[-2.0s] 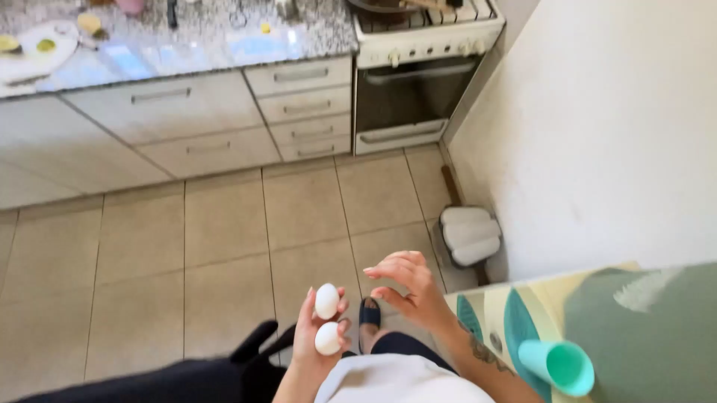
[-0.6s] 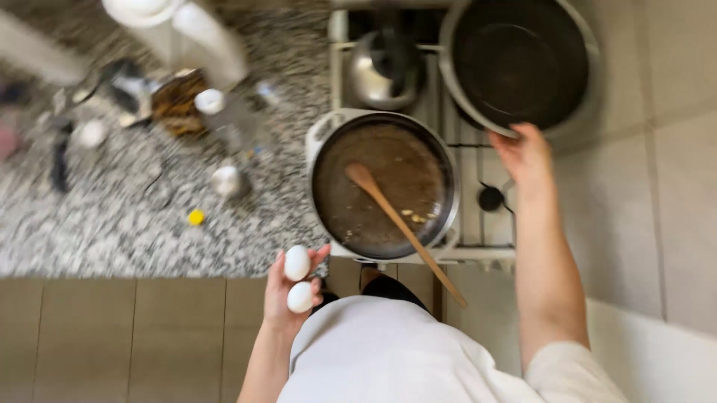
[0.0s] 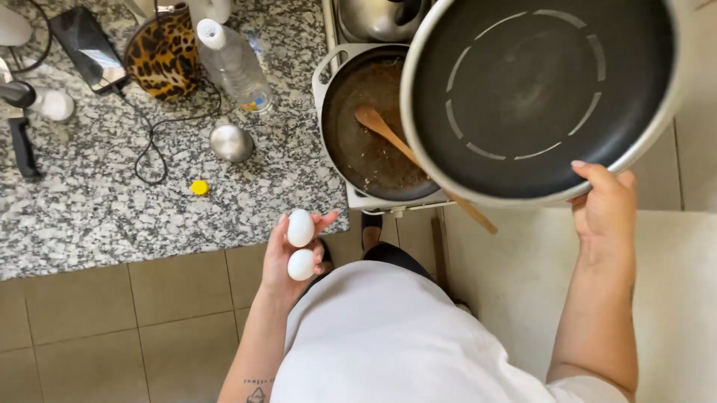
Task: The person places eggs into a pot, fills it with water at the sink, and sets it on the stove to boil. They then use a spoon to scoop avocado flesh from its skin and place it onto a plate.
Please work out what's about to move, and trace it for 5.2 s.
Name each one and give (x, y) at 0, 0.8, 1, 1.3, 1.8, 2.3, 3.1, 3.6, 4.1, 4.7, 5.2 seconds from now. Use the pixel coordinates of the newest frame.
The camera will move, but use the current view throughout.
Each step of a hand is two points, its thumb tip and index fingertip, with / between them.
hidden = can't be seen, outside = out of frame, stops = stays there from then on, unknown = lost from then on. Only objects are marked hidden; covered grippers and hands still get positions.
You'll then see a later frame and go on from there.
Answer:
two white eggs: (300, 246) (202, 371) (209, 361) (209, 337) (207, 327) (196, 333) (202, 334) (204, 337) (197, 327) (188, 329) (325, 279)
green lid with dark underside: (540, 87) (276, 238) (261, 225) (228, 214) (226, 204) (226, 204) (226, 204) (226, 204) (226, 204) (273, 219) (455, 217)
dirty two-handled pan: (375, 125) (375, 125) (375, 125) (375, 125) (375, 125) (375, 125) (375, 125) (403, 126) (429, 88) stops
wooden spoon: (412, 157) (412, 157) (412, 157) (412, 157) (409, 155) (318, 162) (316, 112) stops
left hand: (289, 216)/(318, 219) (177, 352)/(209, 339) (183, 344)/(213, 331) (182, 319)/(214, 307) (180, 308)/(213, 296) (167, 317)/(201, 303) (177, 316)/(209, 304) (179, 318)/(212, 306) (169, 311)/(202, 297) (164, 308)/(198, 297) (326, 258)/(351, 257)
right hand: (577, 164)/(601, 161) (330, 262)/(332, 254) (311, 256)/(314, 248) (291, 236)/(307, 248) (451, 214)/(455, 205) (344, 228)/(338, 218) (367, 218)/(358, 220) (400, 202)/(393, 197) (409, 224)/(399, 236) (346, 257)/(344, 253) (510, 288)/(492, 262)

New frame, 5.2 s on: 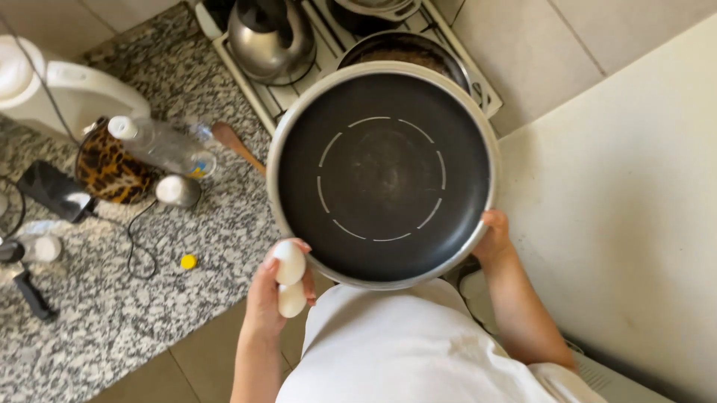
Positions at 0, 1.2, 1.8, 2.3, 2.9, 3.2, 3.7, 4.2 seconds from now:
two white eggs: (289, 280) (339, 185) (350, 183) (368, 177) (398, 151) (389, 102) (351, 70) (296, 215)
green lid with dark underside: (383, 176) (420, 82) (397, 79) (400, 77) (404, 74) (397, 38) outside outside
dirty two-handled pan: (406, 54) (406, 54) (406, 54) (406, 54) (327, 60) (397, 24) (361, 51) (361, 51)
metal steamer insert: (379, 7) (379, 7) (379, 7) (379, 7) outside outside (473, 1) (352, 126)
deep gray two-handled pot: (356, 19) (356, 19) (356, 19) (356, 19) outside outside (414, 64) (362, 141)
left hand: (277, 260)/(309, 252) (321, 159)/(351, 161) (344, 152)/(368, 159) (365, 145)/(386, 159) (392, 125)/(414, 137) (377, 77)/(401, 85) (333, 49)/(354, 46) (273, 203)/(293, 195)
right hand: (481, 217)/(456, 203) (407, 73)/(407, 59) (385, 70)/(386, 56) (418, 11)/outside outside outside (546, 52)/(542, 42) (413, 132)/(399, 121)

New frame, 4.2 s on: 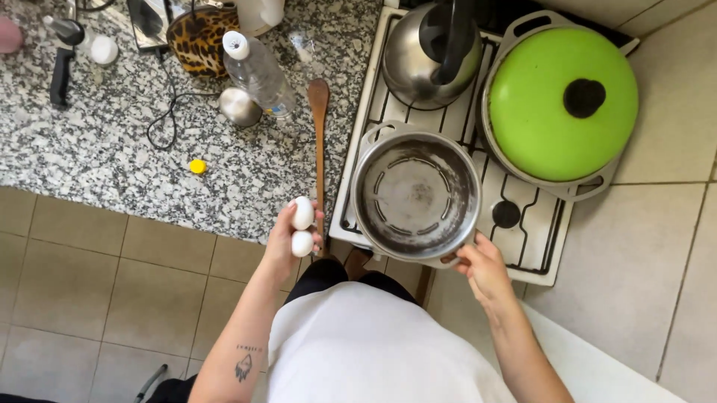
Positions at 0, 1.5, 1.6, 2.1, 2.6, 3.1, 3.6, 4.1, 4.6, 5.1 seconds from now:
two white eggs: (303, 227) (176, 305) (187, 305) (222, 318) (65, 345) outside outside outside outside outside
metal steamer insert: (417, 196) (257, 186) (262, 184) (264, 178) (264, 178) (264, 178) hidden hidden hidden hidden
deep gray two-handled pot: (412, 213) (395, 196) (395, 196) (412, 193) (229, 209) outside outside outside outside outside
left hand: (294, 203)/(317, 206) (163, 283)/(195, 279) (172, 282)/(204, 279) (207, 291)/(236, 291) (39, 329)/(72, 316) outside outside outside outside outside
right hand: (456, 254)/(456, 231) (283, 220)/(293, 214) (286, 219)/(296, 217) (409, 245)/(397, 241) (246, 258)/(241, 266) outside outside outside outside outside

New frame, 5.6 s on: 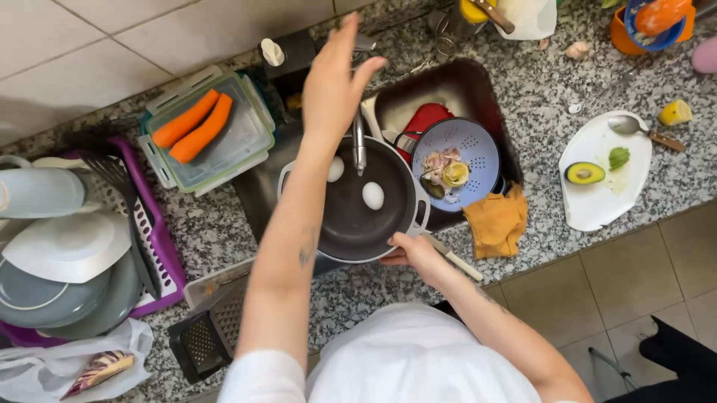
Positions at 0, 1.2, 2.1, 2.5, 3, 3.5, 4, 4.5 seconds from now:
two white eggs: (358, 186) (321, 191) stops
deep gray two-handled pot: (356, 199) (351, 208) stops
left hand: (373, 60)/(350, 20) (292, 190)/(278, 172) (290, 192)/(276, 176) stops
right hand: (386, 237)/(374, 239) (385, 251)/(378, 249) stops

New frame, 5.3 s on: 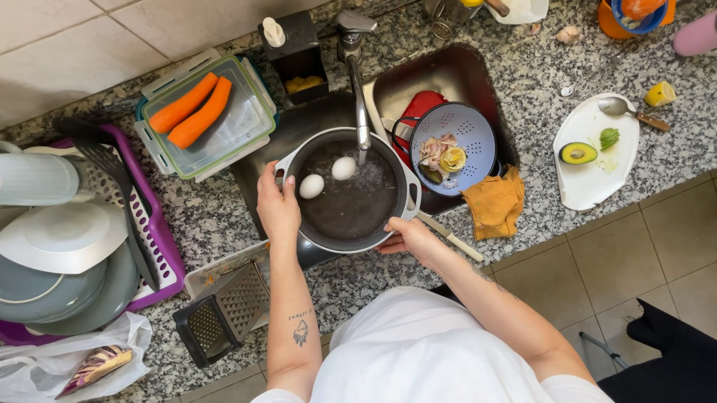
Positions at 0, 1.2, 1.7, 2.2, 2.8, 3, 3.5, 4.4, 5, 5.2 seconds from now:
two white eggs: (328, 177) (330, 174) (329, 174) (320, 168) (318, 163) (332, 163) (367, 159) stops
deep gray two-handled pot: (347, 190) (345, 187) (345, 189) (336, 185) (337, 176) (349, 173) (384, 166) (379, 181) (363, 195) (365, 196)
left hand: (289, 178)/(274, 164) (288, 176)/(272, 162) (287, 178)/(272, 165) (277, 178)/(261, 165) (279, 172)/(262, 159) (291, 167)/(275, 153) (326, 147)/(313, 130) (338, 74)/(332, 51) (369, 58)/(375, 13) (368, 61)/(375, 14)
right hand: (385, 229)/(376, 229) (383, 226)/(375, 223) (383, 228)/(374, 225) (375, 220)/(367, 217) (377, 209)/(376, 203) (388, 210)/(385, 202) (414, 214)/(407, 205) (412, 224)/(402, 221) (398, 233)/(383, 235) (399, 234)/(384, 234)

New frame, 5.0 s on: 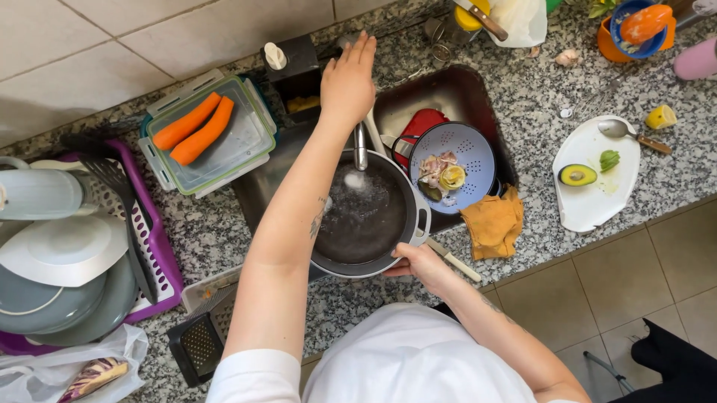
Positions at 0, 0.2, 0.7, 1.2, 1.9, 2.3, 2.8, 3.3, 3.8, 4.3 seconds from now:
two white eggs: (355, 180) (359, 181) (347, 195) (366, 192) (416, 206) (562, 257) outside outside outside outside
deep gray two-handled pot: (358, 213) (360, 214) (368, 215) (387, 211) (449, 230) (592, 280) outside outside outside outside
chrome faucet lever: (350, 43) (351, 41) (350, 41) (350, 42) (368, 57) (368, 57) hidden hidden hidden hidden
left hand: (367, 79)/(372, 36) (366, 81)/(373, 37) (366, 82)/(373, 37) (364, 81)/(372, 38) (381, 207)/(353, 178) (541, 280)/(529, 232) outside outside outside outside
right hand: (392, 253)/(378, 253) (393, 253)/(378, 252) (401, 257)/(385, 257) (417, 257)/(402, 257) (478, 285)/(466, 280) (606, 344)/(584, 337) outside outside outside outside

